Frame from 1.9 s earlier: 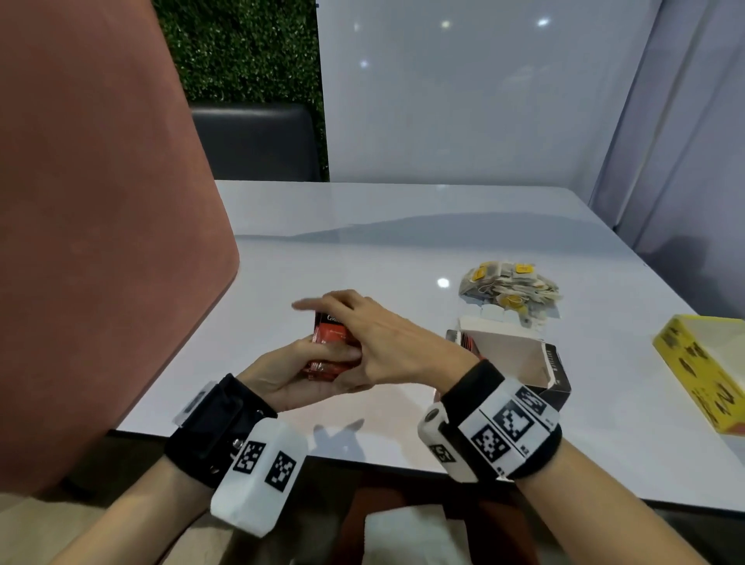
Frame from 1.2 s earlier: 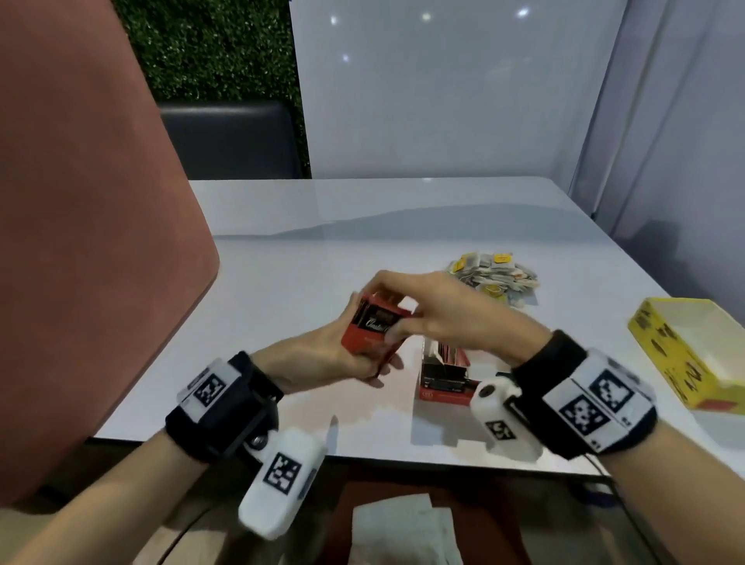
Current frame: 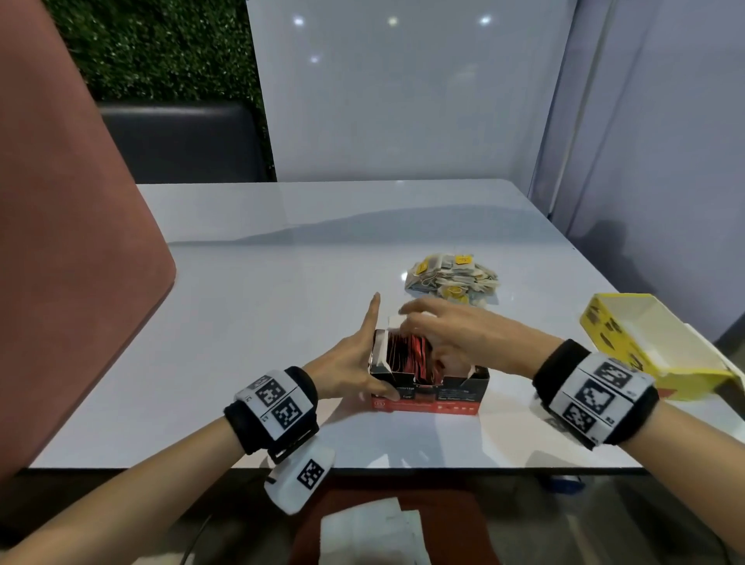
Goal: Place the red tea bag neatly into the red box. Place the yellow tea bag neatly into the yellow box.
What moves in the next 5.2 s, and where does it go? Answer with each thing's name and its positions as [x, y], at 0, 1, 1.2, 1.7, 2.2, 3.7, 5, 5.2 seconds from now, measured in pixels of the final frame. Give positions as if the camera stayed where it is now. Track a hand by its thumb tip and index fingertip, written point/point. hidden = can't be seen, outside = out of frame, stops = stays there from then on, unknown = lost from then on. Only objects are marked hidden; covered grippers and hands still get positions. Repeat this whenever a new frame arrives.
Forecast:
stack of red tea bags: [421, 356] [392, 357] hidden hidden hidden hidden hidden hidden
red and black tea box: [428, 379] [401, 367] [401, 368] [402, 367] [402, 366] [329, 259] stops
open yellow tea box: [652, 346] [652, 346] [652, 346] [652, 346] [652, 346] [571, 359] [305, 340] [314, 353]
pile of yellow-tagged tea bags: [452, 280] [452, 280] [452, 280] [452, 280] [452, 280] [452, 280] [449, 312] [452, 353]
left hand: [403, 391]/[377, 287] [374, 397]/[340, 288] [380, 400]/[355, 289] [381, 402]/[371, 299] [384, 396]/[389, 313] [317, 268]/[316, 227] [273, 364]/[280, 366] [285, 367]/[288, 376]
right hand: [432, 349]/[402, 327] [414, 321]/[399, 318] [415, 350]/[403, 338] [420, 354]/[405, 337] [426, 371]/[409, 363] [569, 402]/[553, 376] [423, 332]/[421, 288] [426, 375]/[421, 333]

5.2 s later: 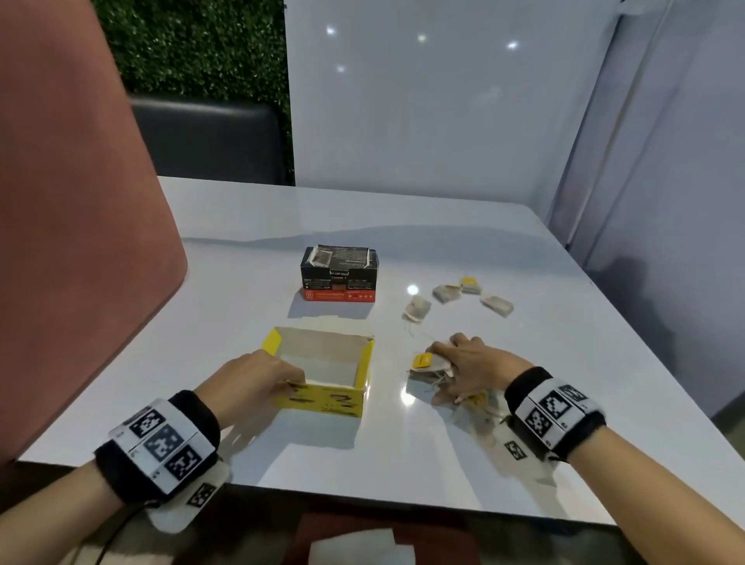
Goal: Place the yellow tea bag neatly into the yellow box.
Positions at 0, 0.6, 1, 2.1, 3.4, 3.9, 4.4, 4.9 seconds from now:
left hand: [289, 381]/[290, 390] [353, 341]/[363, 320] [428, 280]/[420, 281] [469, 265]/[464, 260] [432, 402]/[433, 365] [438, 391]/[460, 394] [419, 411]/[445, 395] [436, 378]/[458, 393]
right hand: [431, 403]/[429, 358] [466, 289]/[476, 279] [470, 277]/[468, 275] [502, 305]/[501, 300] [470, 374]/[488, 357] [455, 426]/[456, 396] [490, 359]/[449, 362] [447, 395]/[435, 377]

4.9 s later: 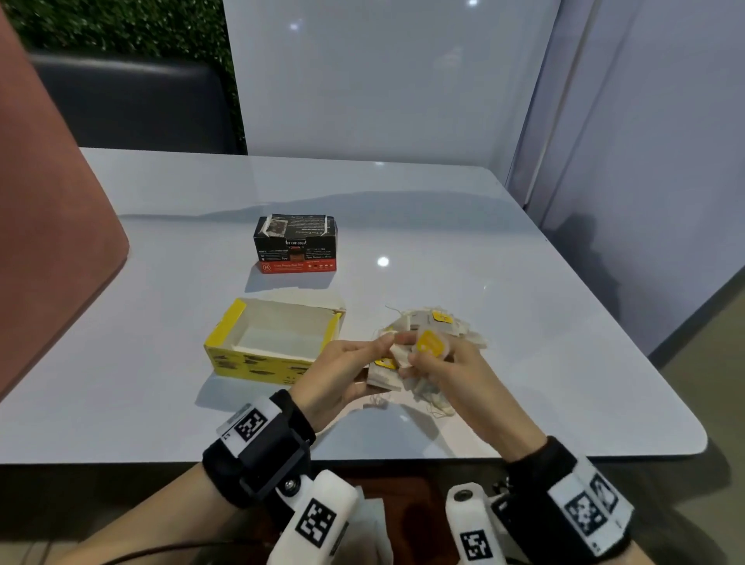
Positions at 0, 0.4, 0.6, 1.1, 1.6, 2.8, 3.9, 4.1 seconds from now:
left hand: [394, 338]/[416, 350] [386, 342]/[403, 350] [392, 340]/[413, 351] [389, 341]/[409, 349] [396, 376]/[409, 366] [381, 372]/[394, 355] [387, 380]/[411, 373] [386, 354]/[407, 362]
right hand: [406, 353]/[394, 337] [417, 351]/[430, 329] [413, 380]/[397, 359] [401, 350]/[411, 354] [401, 376]/[391, 370] [422, 381]/[410, 354] [383, 360]/[411, 323] [374, 376]/[398, 329]

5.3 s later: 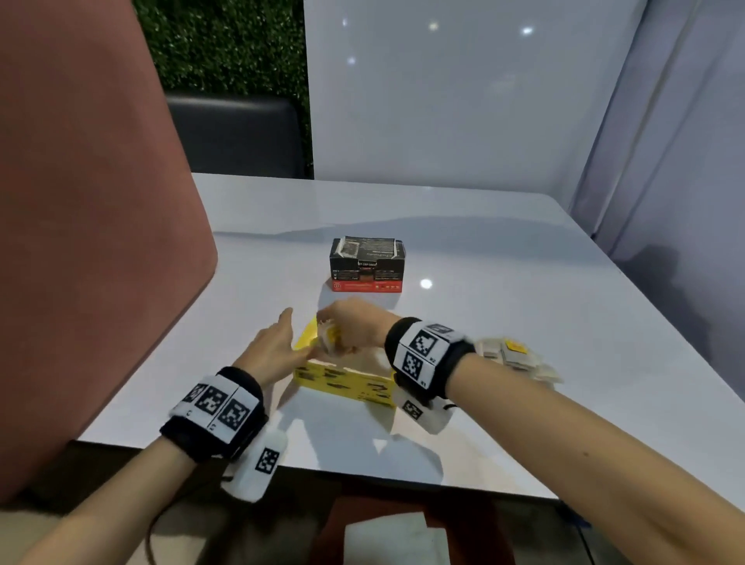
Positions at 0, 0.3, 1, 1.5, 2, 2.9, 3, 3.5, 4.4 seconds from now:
open yellow tea box: [343, 367] [335, 366] [334, 364] [332, 362] [332, 362] [355, 356] stops
small stack of yellow-tagged tea bags: [331, 337] [318, 346] [302, 357] stops
small stack of yellow-tagged tea bags: hidden hidden hidden hidden hidden hidden hidden [526, 339] [477, 349]
left hand: [321, 345]/[289, 309] [297, 335]/[294, 313] [281, 350]/[311, 339] [282, 343]/[306, 330] [280, 345]/[291, 321] [309, 312]/[286, 277] [356, 309]/[358, 273] [456, 351]/[454, 344] [467, 350]/[472, 304]
right hand: [341, 337]/[320, 329] [335, 350]/[306, 343] [310, 352]/[305, 346] [321, 338]/[313, 340] [319, 342]/[313, 340] [502, 337]/[499, 324] [514, 344]/[527, 344] [529, 344]/[539, 326] [476, 358]/[481, 355]

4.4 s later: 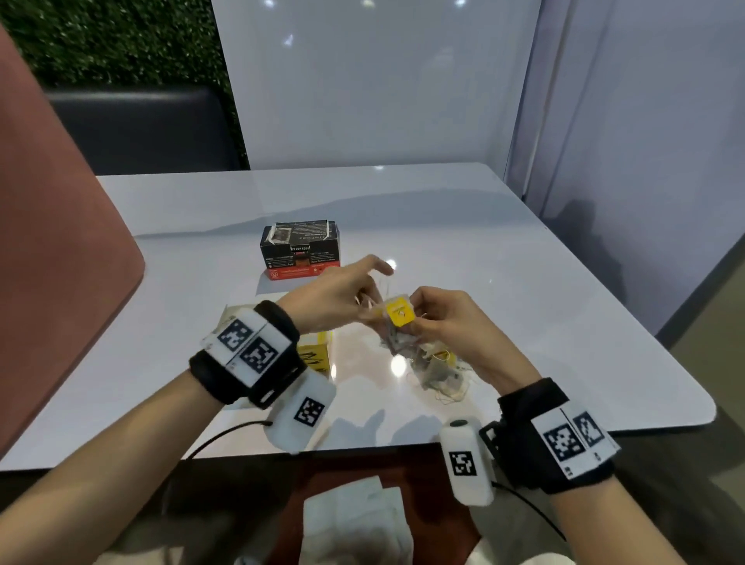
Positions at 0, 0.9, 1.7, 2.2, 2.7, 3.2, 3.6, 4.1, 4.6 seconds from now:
small stack of yellow-tagged tea bags: [398, 315] [363, 349] [364, 350] [371, 332] [372, 336] [363, 343] [365, 346] [382, 352] [360, 351]
left hand: [390, 317]/[393, 273] [365, 325]/[387, 336] [373, 351]/[389, 359] [378, 346]/[403, 328] [383, 367]/[403, 343] [364, 344]/[381, 343] [371, 361]/[387, 350] [375, 322]/[409, 332] [364, 356]/[381, 360]
right hand: [397, 323]/[401, 320] [368, 362]/[367, 366] [421, 279]/[428, 283] [397, 342]/[396, 328] [373, 335]/[384, 339] [440, 323]/[429, 307] [452, 302]/[442, 302] [380, 327]/[381, 329] [453, 311]/[439, 310]

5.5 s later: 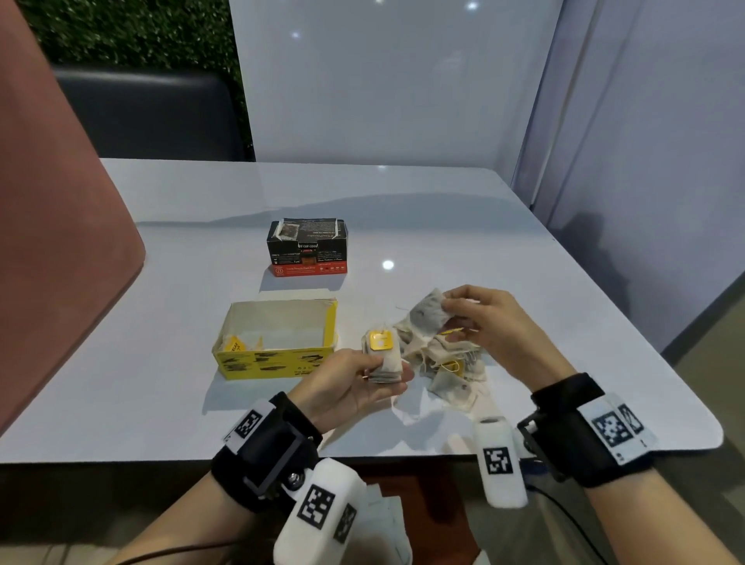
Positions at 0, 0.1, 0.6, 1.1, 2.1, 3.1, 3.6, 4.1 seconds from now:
small stack of yellow-tagged tea bags: [382, 353] [385, 354] [387, 371] [387, 368] [377, 376] [337, 317] [273, 294] [257, 338]
left hand: [383, 359]/[405, 361] [385, 358]/[404, 358] [388, 370]/[415, 365] [390, 369]/[410, 373] [379, 376]/[396, 384] [340, 329]/[276, 259] [254, 309]/[183, 270] [244, 342]/[184, 285]
right hand: [442, 303]/[439, 304] [438, 299]/[438, 302] [398, 368]/[386, 355] [444, 328]/[439, 313] [410, 327]/[405, 325] [340, 340]/[309, 302] [274, 293]/[255, 294] [258, 327]/[239, 325]

